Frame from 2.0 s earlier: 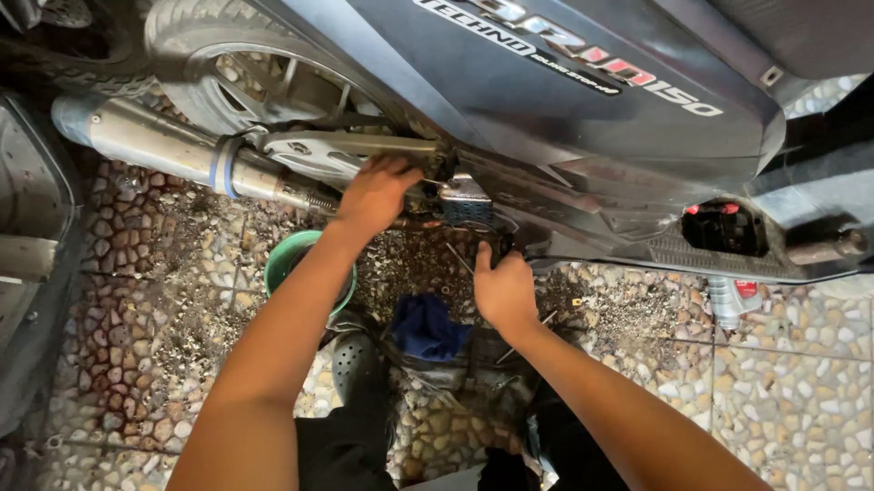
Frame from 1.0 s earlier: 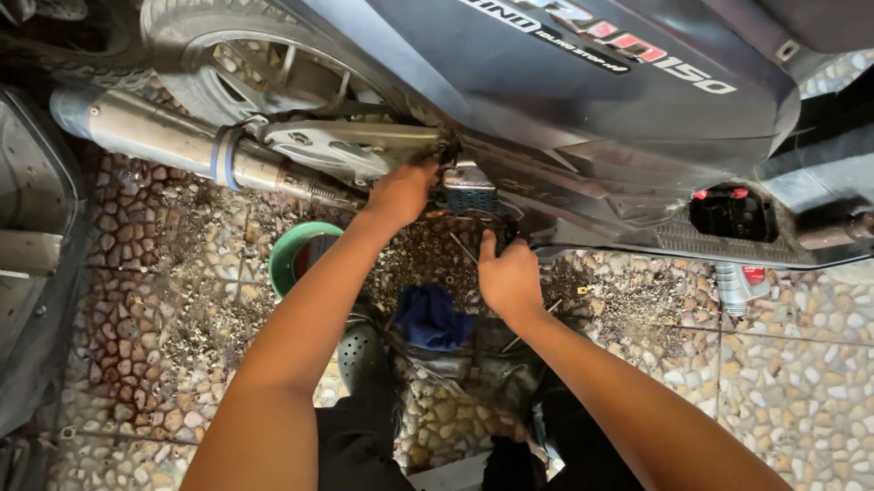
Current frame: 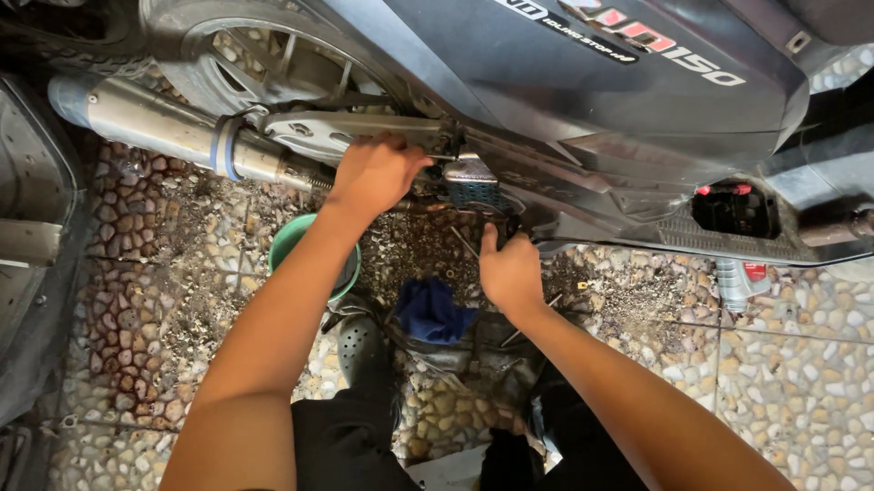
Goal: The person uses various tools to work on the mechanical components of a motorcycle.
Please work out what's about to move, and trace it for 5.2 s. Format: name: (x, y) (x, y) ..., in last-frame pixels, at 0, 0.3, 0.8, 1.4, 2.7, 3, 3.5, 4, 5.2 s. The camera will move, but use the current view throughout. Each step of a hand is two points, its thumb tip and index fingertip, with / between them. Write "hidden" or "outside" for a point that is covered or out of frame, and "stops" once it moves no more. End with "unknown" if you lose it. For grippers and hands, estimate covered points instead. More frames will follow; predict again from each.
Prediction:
left hand: (427, 162)/(413, 163) (427, 156)/(420, 151) (426, 172)/(435, 165) (414, 168)/(397, 163) (421, 173)/(443, 158) (410, 162)/(414, 155) (433, 154)/(427, 151) (427, 162)/(436, 156) (431, 150)/(415, 147)

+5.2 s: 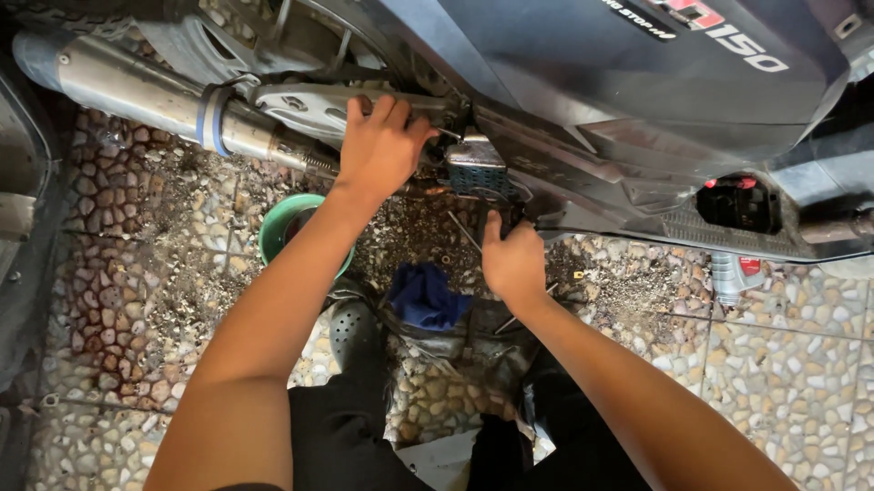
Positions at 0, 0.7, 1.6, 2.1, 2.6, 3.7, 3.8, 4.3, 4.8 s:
small metal wrench: (445, 132) (457, 139) (450, 136) (450, 139) (445, 153) (448, 142) (449, 147) (449, 161) (450, 138)
left hand: (433, 133)/(417, 130) (422, 156)/(451, 138) (436, 138)/(418, 134) (419, 152)/(439, 129) (403, 166)/(434, 145) (431, 146)/(427, 143) (415, 165)/(437, 140) (408, 168)/(440, 150) (438, 142)/(416, 134)

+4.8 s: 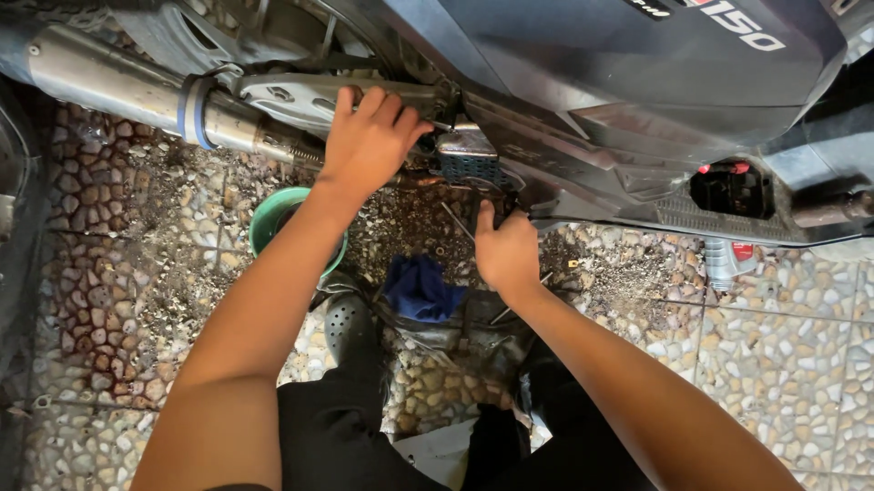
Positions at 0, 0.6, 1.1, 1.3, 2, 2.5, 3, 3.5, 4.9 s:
small metal wrench: (438, 124) (443, 118) (441, 130) (423, 147) (439, 120) (441, 123) (437, 146) (438, 121) (434, 146)
left hand: (426, 128)/(404, 121) (429, 118)/(408, 108) (403, 148)/(435, 125) (385, 153)/(411, 140) (424, 123)/(421, 111) (407, 136)/(424, 128) (403, 155)/(424, 144) (422, 126)/(403, 123) (400, 147)/(425, 137)

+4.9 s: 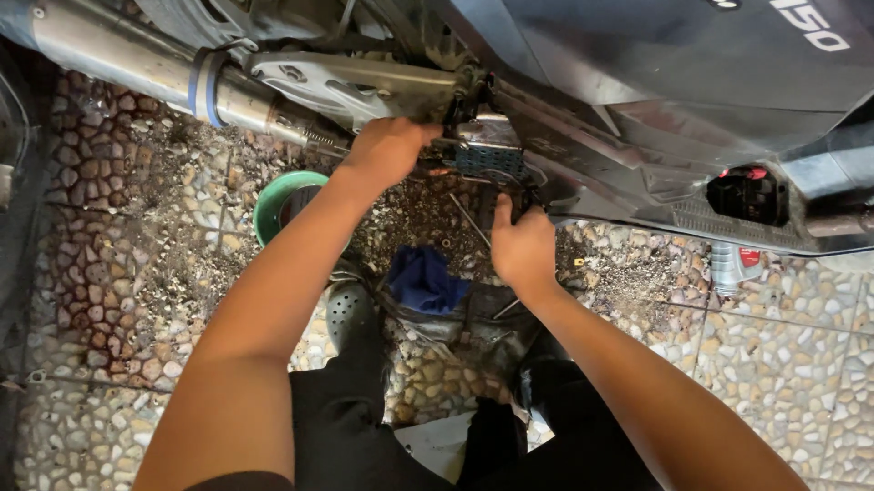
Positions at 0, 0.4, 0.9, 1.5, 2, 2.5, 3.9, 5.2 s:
small metal wrench: (445, 140) (446, 121) (453, 116) (457, 115) (456, 124) (444, 122) (456, 124) (453, 115)
left hand: (411, 141)/(437, 131) (429, 123)/(418, 116) (437, 119)/(421, 113) (441, 113)/(431, 110) (439, 137)/(450, 126) (420, 128)/(417, 122) (417, 145)/(447, 126) (436, 117)/(421, 111)

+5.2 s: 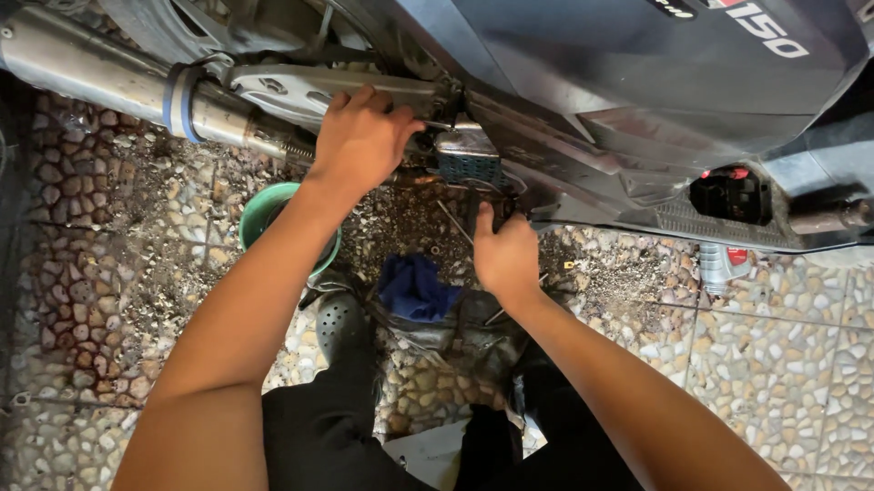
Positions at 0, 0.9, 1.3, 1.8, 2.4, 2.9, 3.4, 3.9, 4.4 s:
small metal wrench: (434, 124) (441, 123) (440, 144) (435, 128) (444, 123) (441, 159) (432, 128) (443, 119) (453, 125)
left hand: (417, 127)/(401, 121) (402, 137)/(426, 117) (402, 146)/(430, 132) (419, 135)/(406, 130) (407, 139)/(432, 118) (401, 162)/(433, 151) (415, 134)/(404, 128) (431, 121)/(418, 113) (414, 151)/(446, 118)

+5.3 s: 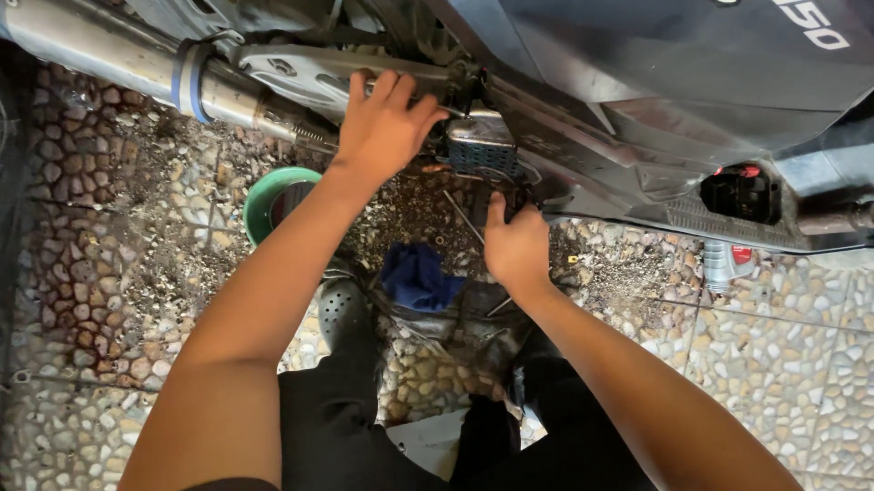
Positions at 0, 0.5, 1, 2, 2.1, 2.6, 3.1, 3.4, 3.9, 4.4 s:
small metal wrench: (451, 110) (451, 111) (449, 115) (448, 107) (450, 107) (455, 113) (446, 133) (450, 116) (450, 107) (449, 102)
left hand: (440, 114)/(424, 104) (440, 113)/(427, 109) (408, 128)/(438, 111) (433, 105)/(418, 101) (436, 105)/(419, 99) (422, 134)/(444, 110) (399, 139)/(431, 127) (420, 118)/(423, 110) (423, 112)/(425, 101) (427, 108)/(423, 101)

